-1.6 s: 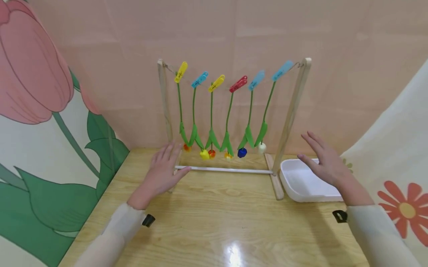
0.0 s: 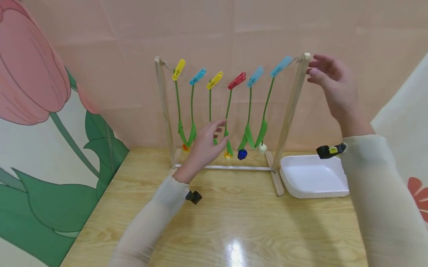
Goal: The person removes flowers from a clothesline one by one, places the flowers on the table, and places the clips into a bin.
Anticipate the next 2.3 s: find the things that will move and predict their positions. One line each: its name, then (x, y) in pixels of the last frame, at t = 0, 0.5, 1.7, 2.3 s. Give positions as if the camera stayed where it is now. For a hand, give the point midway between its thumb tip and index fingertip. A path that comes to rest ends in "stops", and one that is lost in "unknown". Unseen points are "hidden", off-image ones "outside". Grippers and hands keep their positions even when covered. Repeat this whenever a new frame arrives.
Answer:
left hand: (236, 129) (254, 119) (277, 99) (280, 99)
right hand: (321, 64) (310, 54) (296, 59) (294, 61)

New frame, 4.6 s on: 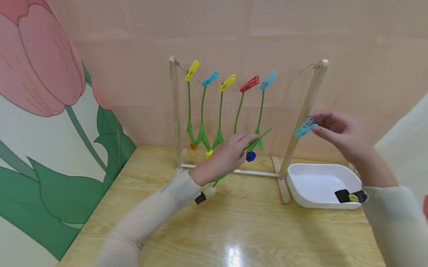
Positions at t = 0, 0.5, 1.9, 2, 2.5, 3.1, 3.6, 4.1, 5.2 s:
white tulip: (235, 161) hidden (219, 178) (220, 178) (219, 181) (217, 182) (218, 182) (218, 186) (223, 186)
light blue clothespin: (306, 128) (301, 147) (308, 166) (310, 167) (310, 169) (309, 172) (310, 177) (308, 188) (308, 188)
left hand: (260, 144) (251, 158) (244, 174) (244, 175) (247, 178) (249, 179) (249, 179) (250, 182) (255, 156)
right hand: (321, 125) (316, 144) (318, 165) (318, 166) (318, 169) (318, 174) (317, 179) (317, 178) (314, 146)

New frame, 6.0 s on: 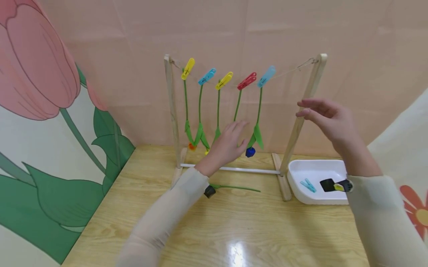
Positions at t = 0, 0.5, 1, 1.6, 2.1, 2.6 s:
left hand: (256, 131) (260, 120) (264, 114) (269, 110) stops
right hand: (310, 108) (307, 84) (294, 71) (281, 66) (278, 69) (278, 72)

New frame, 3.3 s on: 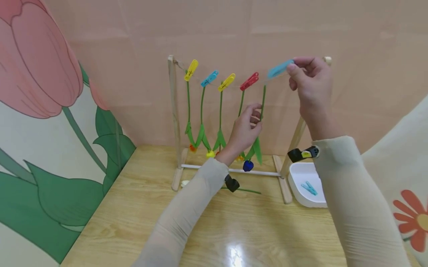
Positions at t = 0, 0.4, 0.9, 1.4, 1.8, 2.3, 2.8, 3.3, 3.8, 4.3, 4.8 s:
blue tulip: (258, 131) (256, 136) (249, 144) (236, 152) (228, 163) (221, 177) (221, 184) (221, 191) (222, 193) stops
light blue clothespin: (281, 69) (282, 80) (290, 100) (296, 120) (299, 129) (301, 144) (308, 157) (315, 165) (321, 172) (324, 177) (328, 179)
left hand: (270, 114) (270, 120) (265, 130) (257, 142) (252, 152) (251, 171) (250, 182) (251, 189) (252, 193) (252, 196) (252, 197)
right hand: (297, 63) (295, 73) (299, 91) (302, 112) (306, 123) (309, 139) (315, 153) (321, 161) (326, 166) (331, 176) (335, 179)

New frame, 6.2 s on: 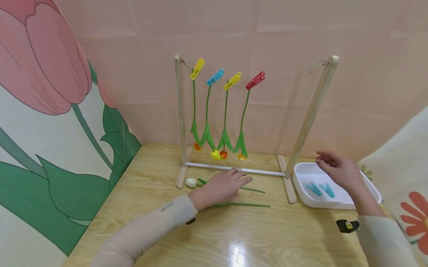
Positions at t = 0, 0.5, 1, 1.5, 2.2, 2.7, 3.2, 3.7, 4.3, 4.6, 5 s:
red clothespin: (255, 81) (255, 81) (255, 81) (255, 81) (255, 81) (255, 81) (255, 81) (255, 80) (255, 80) (257, 78) (269, 67)
left hand: (253, 183) (251, 162) (249, 146) (248, 135) (246, 118) (250, 111) (253, 109) stops
right hand: (325, 157) (316, 142) (310, 125) (304, 111) (296, 89) (288, 75) (277, 74) (270, 73) (268, 75) (271, 72) (285, 61)

